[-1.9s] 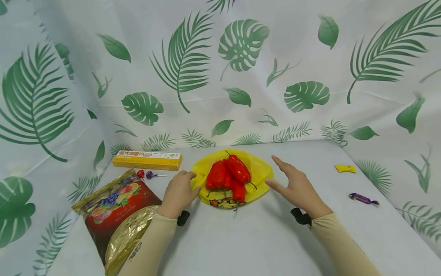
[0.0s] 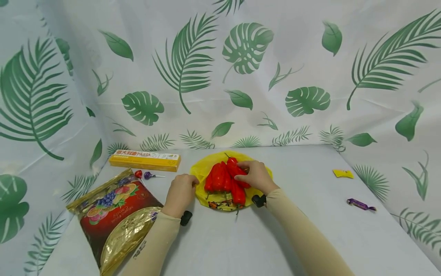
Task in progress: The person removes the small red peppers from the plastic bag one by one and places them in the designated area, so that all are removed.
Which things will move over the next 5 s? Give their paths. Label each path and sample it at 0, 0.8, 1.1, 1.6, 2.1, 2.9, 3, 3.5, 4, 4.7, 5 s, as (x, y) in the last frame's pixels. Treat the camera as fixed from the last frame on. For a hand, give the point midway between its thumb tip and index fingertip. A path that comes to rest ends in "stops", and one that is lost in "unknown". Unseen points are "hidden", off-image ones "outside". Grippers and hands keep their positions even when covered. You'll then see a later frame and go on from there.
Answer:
small red pepper: (240, 170) (237, 174) (237, 175) (251, 179) (279, 179) (312, 191) (313, 192) (315, 192) (317, 192) (322, 194) (322, 194)
right hand: (243, 171) (238, 169) (240, 171) (253, 173) (281, 173) (313, 182) (314, 183) (315, 179) (297, 170) (252, 165) (247, 168)

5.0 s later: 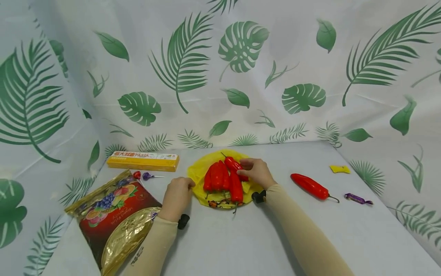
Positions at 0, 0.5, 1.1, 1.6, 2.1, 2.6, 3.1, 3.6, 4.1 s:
small red pepper: (235, 168) (234, 167) (248, 168) (278, 178) (299, 189) (306, 190) (305, 191) (306, 189) (307, 187)
right hand: (246, 166) (245, 168) (258, 167) (284, 176) (305, 186) (312, 188) (312, 186) (288, 178) (251, 181)

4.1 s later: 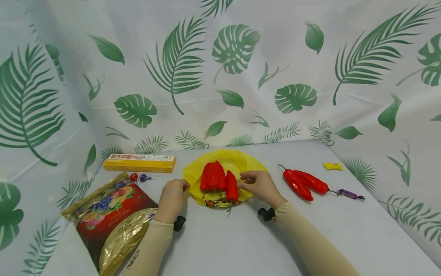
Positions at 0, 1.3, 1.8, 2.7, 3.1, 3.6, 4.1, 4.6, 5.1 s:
small red pepper: (232, 186) (228, 184) (246, 184) (289, 191) (291, 191) (285, 188) stops
right hand: (247, 180) (234, 180) (254, 181) (294, 188) (297, 187) (285, 178) (245, 176) (226, 173) (223, 172)

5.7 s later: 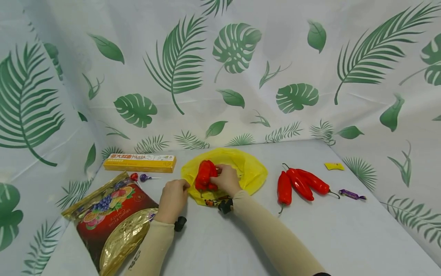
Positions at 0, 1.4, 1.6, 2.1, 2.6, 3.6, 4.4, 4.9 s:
small red pepper: (205, 174) (272, 187) (279, 191) (282, 190) (287, 192) stops
small red pepper: (214, 174) (214, 174) (214, 174) (214, 174) (214, 174) (211, 176) (233, 179) (263, 188)
right hand: (219, 172) (281, 184) (286, 188) (290, 188) (273, 177) (218, 178) (241, 181) (271, 191)

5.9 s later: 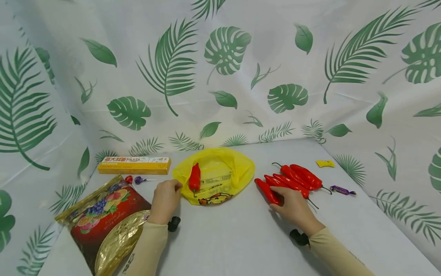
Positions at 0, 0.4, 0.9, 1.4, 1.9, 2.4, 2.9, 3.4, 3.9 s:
small red pepper: (195, 178) (195, 178) (195, 178) (192, 175) (196, 175) (206, 174) (231, 182) (252, 192) (258, 198)
right hand: (277, 197) (256, 183) (211, 177) (199, 179) (203, 178) (215, 178) (240, 186) (261, 196) (267, 204)

